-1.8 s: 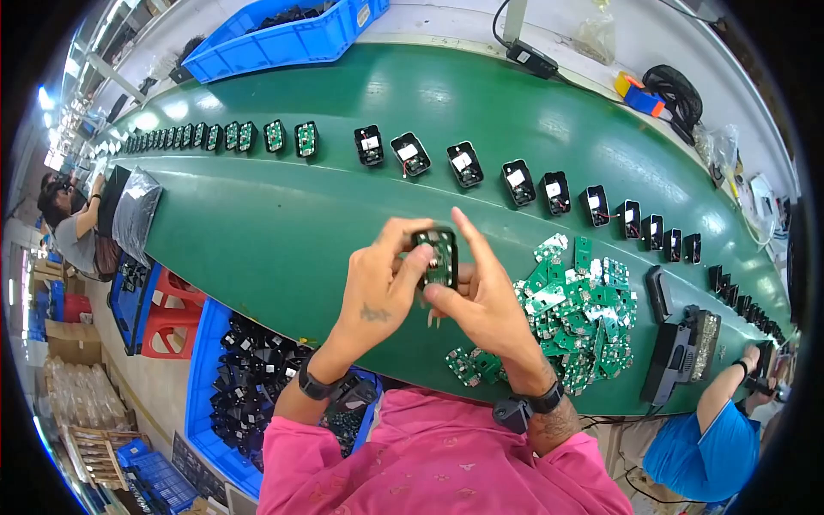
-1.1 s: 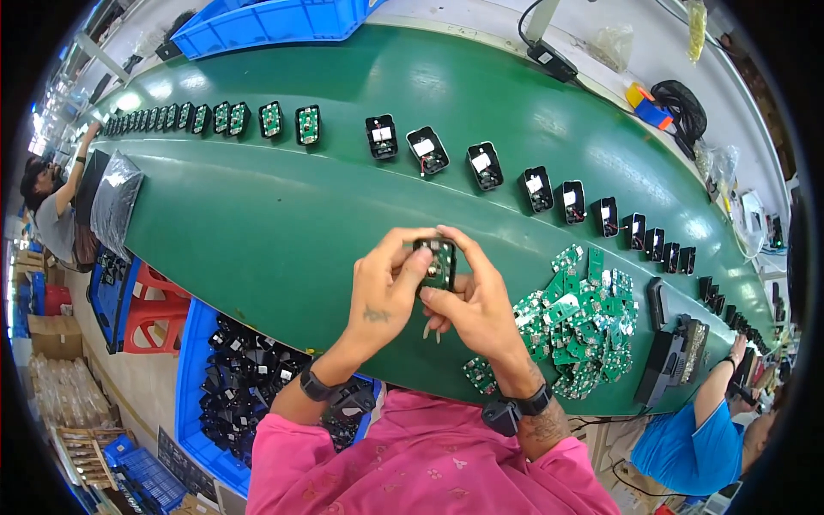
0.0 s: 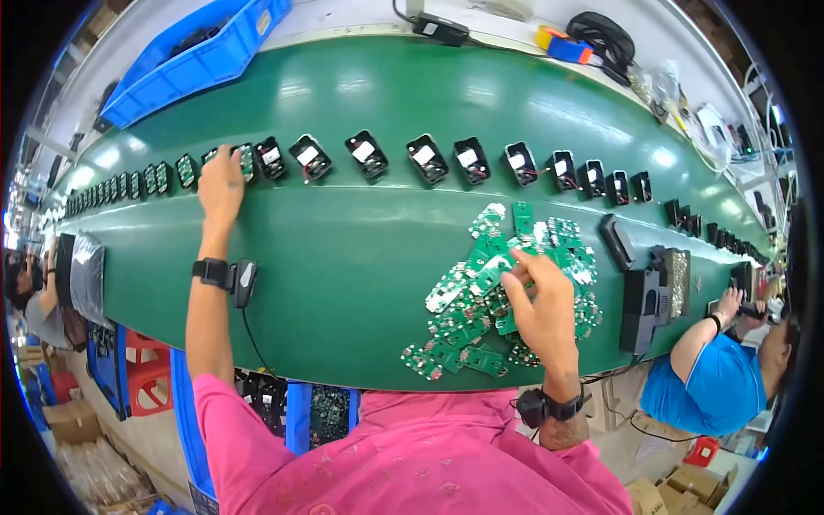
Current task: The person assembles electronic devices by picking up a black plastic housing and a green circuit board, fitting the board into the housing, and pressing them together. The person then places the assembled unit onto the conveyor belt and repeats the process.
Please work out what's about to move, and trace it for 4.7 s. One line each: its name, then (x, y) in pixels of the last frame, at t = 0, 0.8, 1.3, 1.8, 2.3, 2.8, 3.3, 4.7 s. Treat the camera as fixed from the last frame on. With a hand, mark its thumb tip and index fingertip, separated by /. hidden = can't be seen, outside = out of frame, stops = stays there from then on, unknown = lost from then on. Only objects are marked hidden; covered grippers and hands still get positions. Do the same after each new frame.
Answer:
black plastic housing: (270, 158) (290, 216) (405, 298) (435, 295) (444, 297) (457, 301) (446, 298) (454, 295)
green circuit board: hidden (432, 239) (440, 296) (440, 312) (438, 319) (444, 320) (447, 311) (458, 307)
left hand: (236, 155)/(230, 148) (310, 233)/(298, 191) (392, 307)/(417, 308) (423, 318)/(432, 305) (452, 336)/(424, 265) (451, 330)/(444, 277) (444, 323)/(425, 271) (453, 323)/(432, 275)
right hand: (507, 282)/(514, 252) (450, 249)/(439, 227) (452, 300)/(443, 279) (452, 304)/(447, 300) (452, 312)/(459, 298) (452, 314)/(449, 302) (451, 337)/(446, 326) (461, 325)/(462, 319)

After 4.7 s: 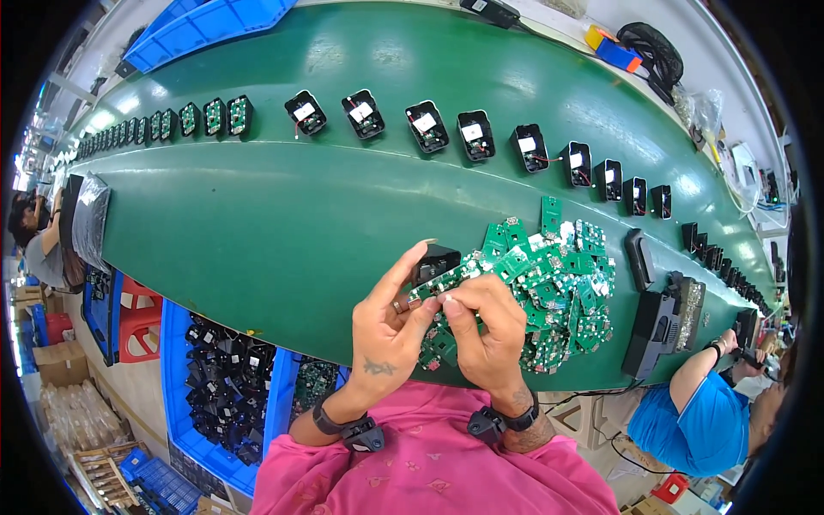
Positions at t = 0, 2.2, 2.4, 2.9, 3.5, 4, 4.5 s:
black plastic housing: (436, 265) (492, 193) (465, 185) (467, 203) (277, 137) (268, 109) (270, 109)
green circuit board: (443, 282) (501, 225) (468, 206) (468, 200) (275, 136) (268, 109) (270, 108)
black plastic housing: (305, 112) (305, 112) (305, 112) (305, 112) (305, 112) (305, 112) (321, 105)
left hand: (435, 300)/(419, 240) (486, 229)/(491, 187) (452, 220)/(457, 173) (451, 212)/(444, 194) (267, 139)/(265, 126) (262, 122)/(260, 90) (336, 130)/(314, 99)
right hand: (444, 303)/(445, 297) (513, 228)/(520, 246) (485, 210)/(494, 225) (472, 213)/(474, 176) (480, 225)/(488, 191) (513, 282)/(512, 249) (500, 285)/(504, 268)

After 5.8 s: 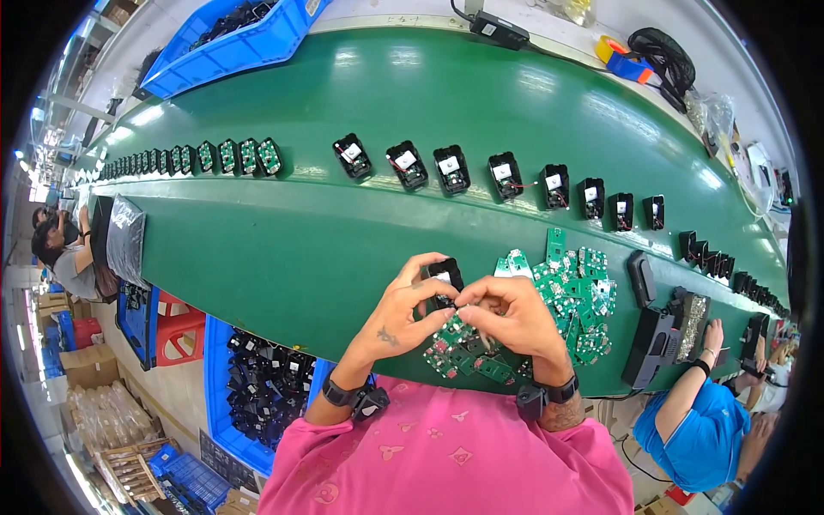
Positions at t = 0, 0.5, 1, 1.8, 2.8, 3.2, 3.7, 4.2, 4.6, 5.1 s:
black plastic housing: (444, 281) (443, 269) (453, 273) (464, 280) (471, 277) (482, 270) (487, 280) (480, 273) (486, 272) (488, 277)
green circuit board: (461, 322) (454, 311) (464, 299) (471, 299) (480, 283) (481, 286) (481, 299) (480, 285) (489, 272) (491, 289)
left hand: (446, 313)/(456, 296) (445, 292)/(446, 293) (447, 292)/(450, 295) (469, 316)/(462, 264) (468, 300)/(466, 254) (464, 297)/(471, 243) (469, 305)/(481, 254) (468, 292)/(474, 251) (484, 293)/(481, 246) (471, 288)/(486, 251)
right hand: (463, 317)/(459, 307) (471, 316)/(472, 299) (480, 305)/(484, 291) (485, 298)/(486, 284) (484, 296)/(490, 291) (486, 302)/(491, 301) (491, 309)/(496, 310) (488, 292)/(493, 295) (502, 273)/(501, 274) (491, 280)/(496, 292)

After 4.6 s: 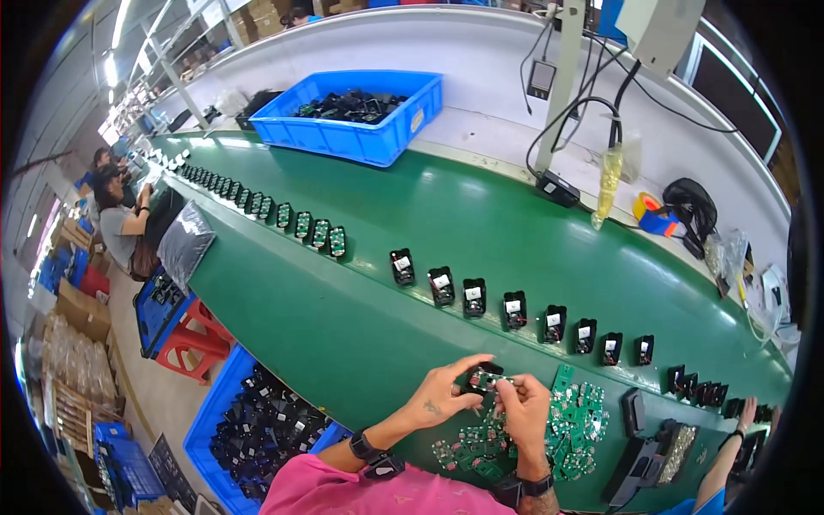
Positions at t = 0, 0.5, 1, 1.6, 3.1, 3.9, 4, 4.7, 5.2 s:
black plastic housing: (485, 377) (485, 381) (489, 378) (496, 383) (421, 330) (368, 248) stops
green circuit board: (489, 380) (486, 393) (495, 382) (495, 384) (420, 330) (368, 248) stops
black plastic housing: (402, 267) (402, 267) (402, 267) (402, 267) (402, 267) (399, 263) (407, 268) (448, 353) (502, 404)
green circuit board: hidden hidden hidden hidden hidden (542, 385) (549, 383) (504, 392) (514, 389)
left hand: (481, 396)/(488, 358) (472, 390)/(491, 363) (479, 389)/(490, 357) (488, 384)/(490, 366) (410, 320)/(412, 307) (404, 282)/(393, 239) (408, 283)/(389, 246) (412, 356)/(429, 342) (499, 398)/(500, 403)
right hand: (501, 383)/(501, 385) (490, 386)/(492, 397) (502, 383)/(505, 393) (500, 389)/(511, 404) (472, 372)/(476, 353) (540, 389)/(550, 384) (548, 383)/(556, 383) (510, 398)/(511, 382) (518, 400)/(525, 388)

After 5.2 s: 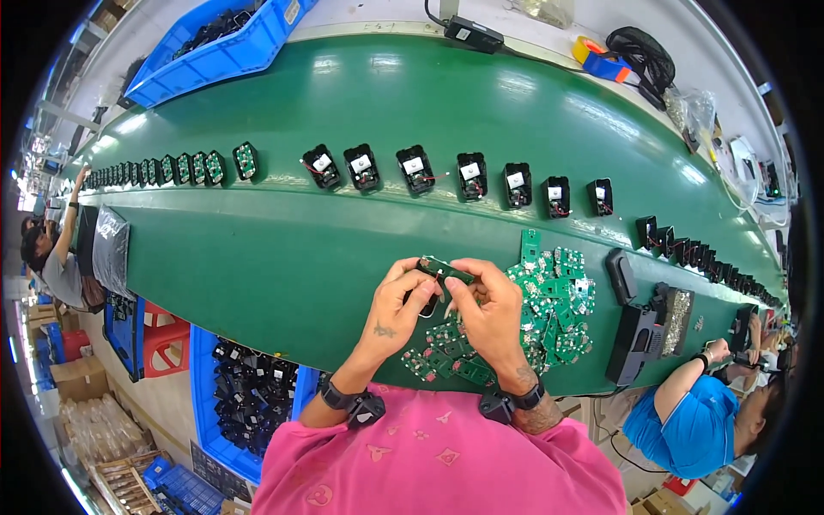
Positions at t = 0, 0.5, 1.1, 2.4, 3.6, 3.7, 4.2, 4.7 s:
black plastic housing: (427, 294) (434, 265) (454, 269) (456, 261) (464, 254) (469, 256) (473, 264) (473, 265)
green circuit board: (444, 270) (436, 276) (446, 274) (451, 267) (465, 275) (467, 271) stops
left hand: (429, 286)/(433, 290) (430, 288)/(425, 243) (444, 282)/(441, 242) (441, 274)/(441, 238) (434, 277)/(440, 241) (437, 273)/(441, 238) (450, 261)/(447, 245) (450, 263)/(443, 247)
right hand: (451, 283)/(456, 266) (457, 292)/(441, 282) (454, 280)/(455, 274) (466, 275)/(473, 273) (468, 275)/(473, 285) (469, 271)/(475, 283) (467, 263)/(470, 240) (464, 267)/(458, 239)

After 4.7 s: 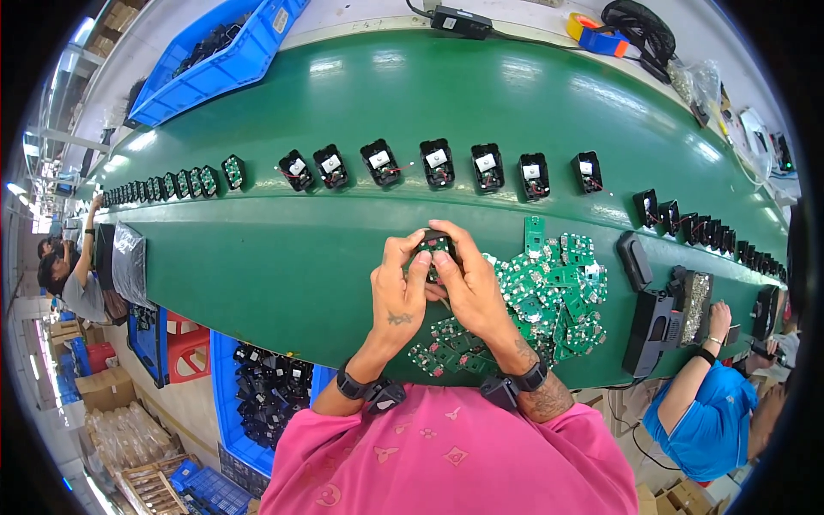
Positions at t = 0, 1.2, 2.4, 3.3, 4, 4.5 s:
black plastic housing: (436, 252) (263, 168) stops
green circuit board: (436, 254) (262, 168) stops
black plastic housing: (296, 170) (296, 170) (429, 274) (452, 279) (460, 254) (471, 267)
left hand: (425, 253)/(419, 237) (251, 172)/(232, 164) (424, 277)/(437, 279) (449, 292)/(450, 249) (452, 282)/(440, 237) (457, 292)/(463, 252)
right hand: (440, 256)/(434, 226) (512, 279)/(517, 252) (478, 278)/(470, 258) (471, 285)/(465, 265) (476, 279)/(474, 271) (477, 298)/(482, 300)

